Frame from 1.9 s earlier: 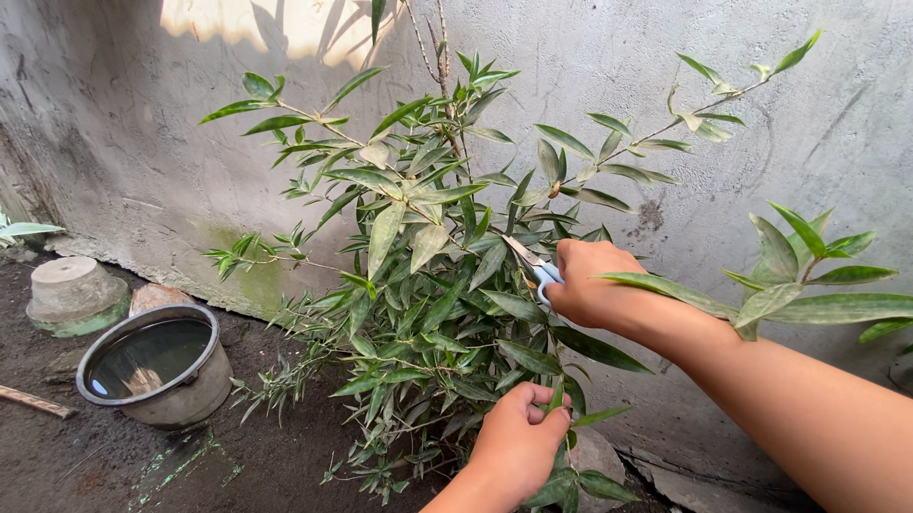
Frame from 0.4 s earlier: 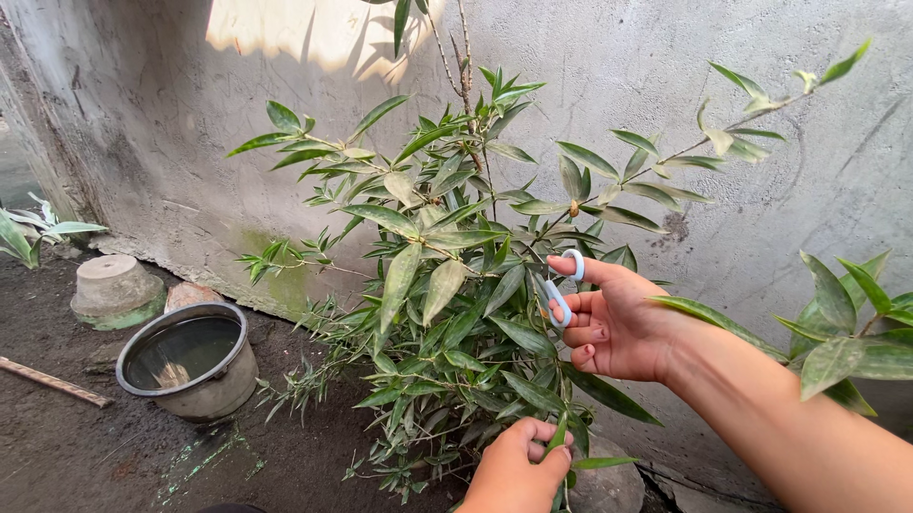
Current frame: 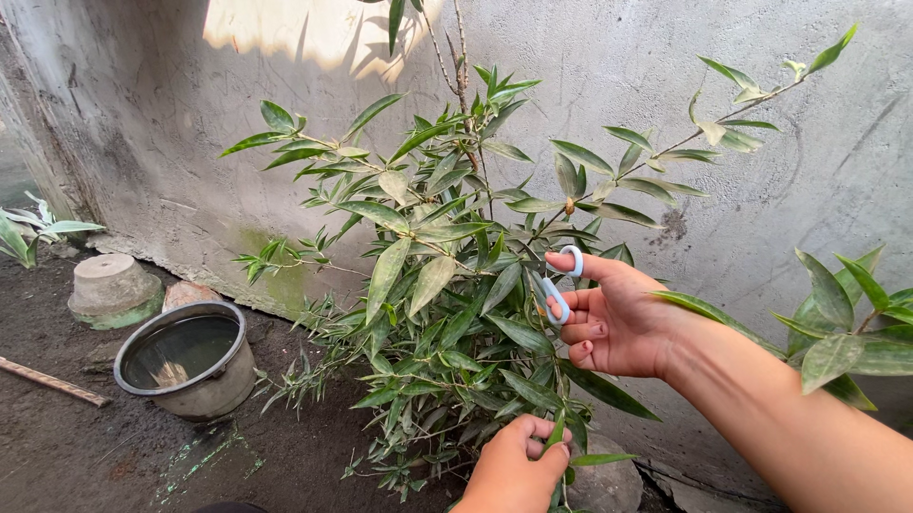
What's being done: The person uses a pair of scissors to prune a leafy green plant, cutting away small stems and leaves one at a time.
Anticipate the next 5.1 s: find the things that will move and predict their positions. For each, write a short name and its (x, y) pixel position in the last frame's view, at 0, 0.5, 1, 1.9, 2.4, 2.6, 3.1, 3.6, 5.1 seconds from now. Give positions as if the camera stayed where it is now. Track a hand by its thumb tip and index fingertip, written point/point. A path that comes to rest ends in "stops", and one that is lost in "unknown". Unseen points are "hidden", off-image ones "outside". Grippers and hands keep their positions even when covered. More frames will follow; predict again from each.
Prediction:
scissors with light blue handles: (551, 278) (542, 276) (546, 269) (551, 274) (548, 276) (546, 280) (552, 300) (549, 287) (551, 287)
right hand: (552, 256)/(558, 304) (543, 254)/(549, 301) (545, 249)/(553, 296) (550, 255)/(554, 286) (549, 263)/(556, 286) (539, 267)/(550, 293) (542, 297)/(577, 329) (540, 279)/(566, 309) (546, 288)/(553, 304)

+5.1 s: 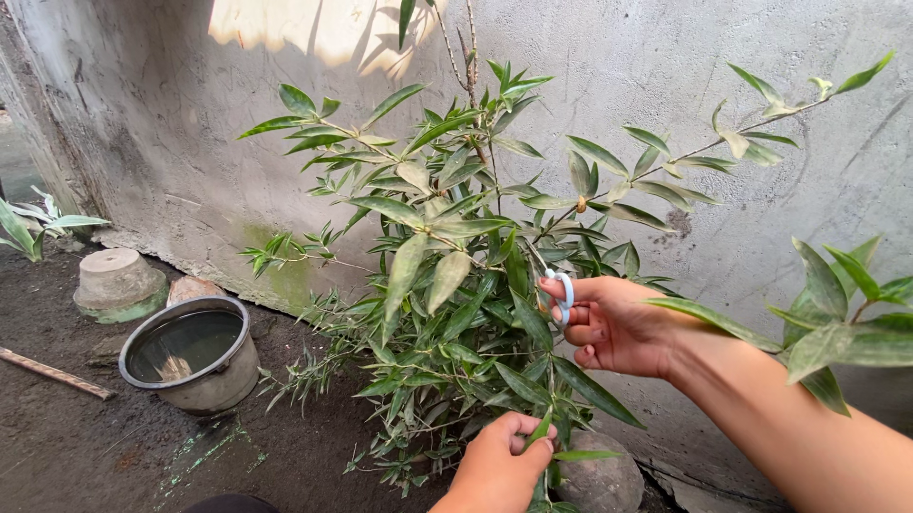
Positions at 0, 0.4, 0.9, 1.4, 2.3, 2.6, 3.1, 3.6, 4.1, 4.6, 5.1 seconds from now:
scissors with light blue handles: (553, 285) (553, 293) (544, 279) (540, 289) (554, 287) (575, 292) (562, 293) (543, 283) stops
left hand: (548, 445)/(547, 435) (530, 440)/(529, 431) (535, 451)/(533, 442) (534, 447)/(533, 439) (538, 452)/(536, 443) (523, 437)/(522, 429) (506, 429)/(507, 424) (509, 444)/(512, 438) (510, 439)/(513, 433) (514, 443)/(518, 436) (517, 441)/(521, 435)
right hand: (548, 286)/(556, 302) (542, 293)/(584, 314) (534, 274)/(561, 301) (529, 292)/(548, 304) (541, 284)/(557, 300) (576, 275)/(576, 311) (580, 274)/(560, 321) (557, 266)/(540, 302) (553, 268)/(544, 308) (549, 266)/(540, 299) (544, 268)/(541, 290)

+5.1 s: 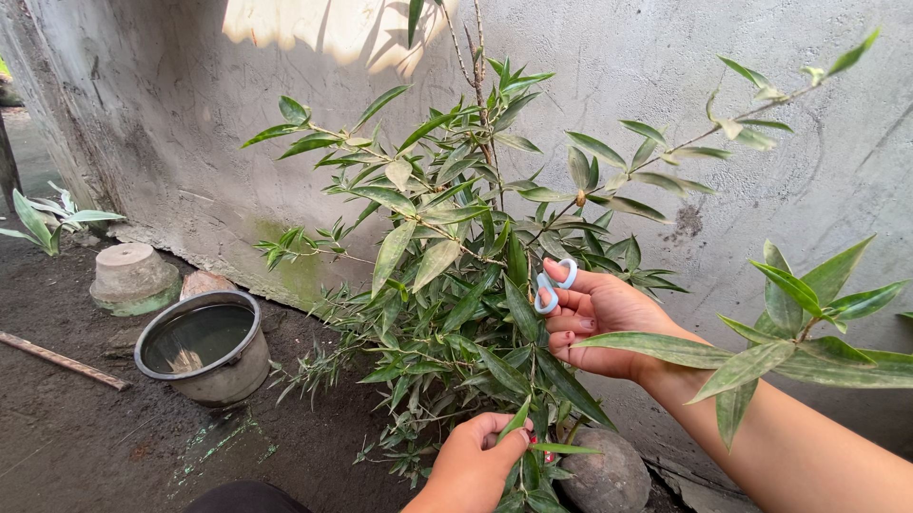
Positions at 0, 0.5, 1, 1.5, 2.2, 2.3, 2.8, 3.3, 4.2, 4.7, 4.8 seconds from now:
scissors with light blue handles: (549, 278) (551, 279) (562, 282) (566, 307) (573, 339) (574, 337) (574, 331) (573, 333) (561, 365) (559, 348) (558, 347)
left hand: (525, 436)/(529, 430) (525, 434)/(527, 428) (524, 438)/(527, 433) (528, 432)/(529, 427) (527, 373)/(535, 377) (529, 371)/(537, 376) (539, 381)/(546, 383) (538, 380)/(544, 382) (536, 380)/(543, 382) (548, 379)/(551, 382) (546, 379)/(549, 382)
right hand: (553, 263)/(550, 285) (553, 268)/(553, 280) (560, 273)/(563, 300) (586, 297)/(578, 348) (576, 377)/(619, 381) (574, 377)/(621, 366) (578, 369)/(610, 347) (586, 371)/(614, 355) (556, 377)/(587, 419) (556, 372)/(588, 400) (557, 373)/(588, 398)

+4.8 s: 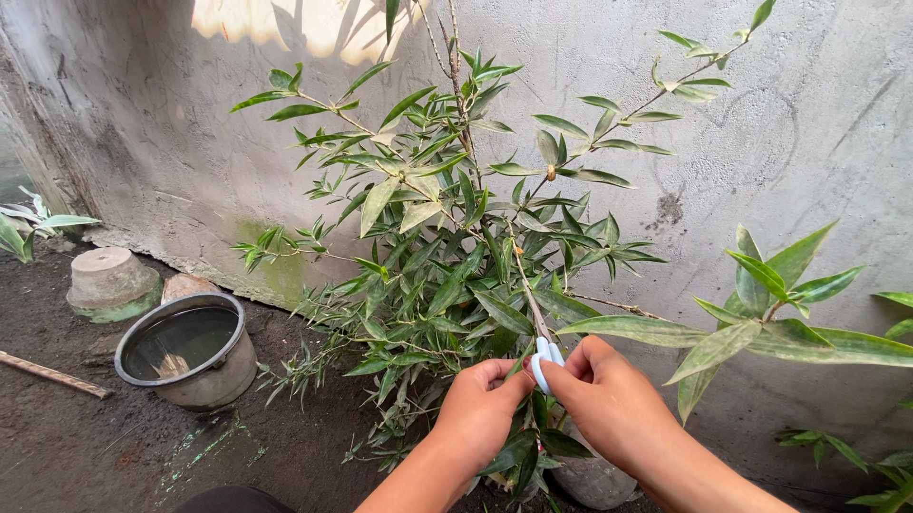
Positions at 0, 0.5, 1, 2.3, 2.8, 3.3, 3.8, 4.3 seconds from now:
scissors with light blue handles: (542, 339) (546, 340) (549, 342) (540, 351) (515, 335) (525, 345) (528, 328) (527, 331)
left hand: (532, 372)/(535, 374) (531, 371)/(536, 373) (533, 373)/(535, 376) (471, 371)/(475, 312) (491, 413)/(485, 407) (481, 409)/(482, 409) (489, 261)/(453, 240) (505, 197)/(490, 152)
right hand: (542, 365)/(573, 388) (541, 365)/(574, 388) (549, 367)/(572, 389) (532, 368)/(557, 392) (523, 360)/(550, 364) (533, 371)/(557, 375) (523, 351)/(551, 365) (522, 354)/(551, 366)

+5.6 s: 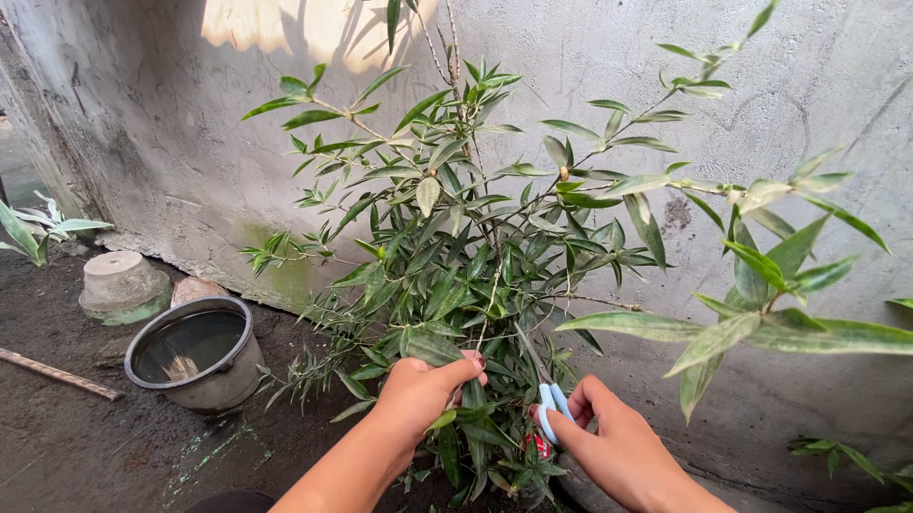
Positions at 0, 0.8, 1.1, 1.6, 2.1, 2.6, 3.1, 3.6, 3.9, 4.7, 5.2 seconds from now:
scissors with light blue handles: (545, 385) (550, 365) (552, 361) (553, 364) (540, 365) (540, 359) (540, 358) (549, 360) (564, 366) (537, 378) (520, 370)
left hand: (475, 363)/(482, 362) (502, 371)/(510, 371) (499, 370)/(505, 371) (495, 368)/(501, 363) (490, 364)/(497, 360) (494, 369)/(499, 366) (495, 370)/(498, 365) (495, 368)/(500, 363) (492, 356)/(504, 362) (401, 248)/(397, 235) (411, 174)/(411, 180)
right hand: (545, 413)/(578, 425) (562, 397)/(579, 392) (571, 389)/(585, 372) (563, 394)/(583, 393) (551, 403)/(577, 379) (557, 391)/(572, 370) (559, 391)/(576, 376) (570, 388)/(585, 381) (572, 392)/(587, 399) (534, 400)/(562, 413) (520, 394)/(548, 408)

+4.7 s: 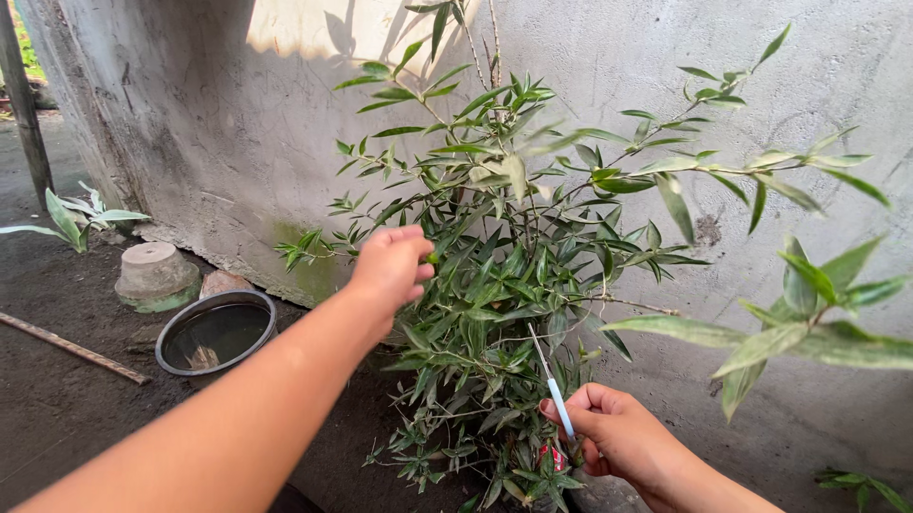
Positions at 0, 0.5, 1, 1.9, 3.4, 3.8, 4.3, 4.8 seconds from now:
scissors with light blue handles: (552, 385) (535, 376) (534, 370) (521, 367) (491, 381) (494, 326) (494, 340) (507, 344)
left hand: (425, 248)/(421, 236) (438, 176)/(437, 183) (456, 126)/(457, 143) (456, 335)/(464, 335) (442, 385)/(431, 360) (445, 315)/(435, 279) (467, 231)/(470, 281) (435, 178)/(425, 166)
right hand: (548, 406)/(576, 421) (534, 399)/(562, 415) (531, 394)/(559, 407) (519, 391)/(542, 407) (501, 427)/(540, 396) (499, 365)/(535, 340) (507, 378)/(543, 360) (510, 373)/(548, 365)

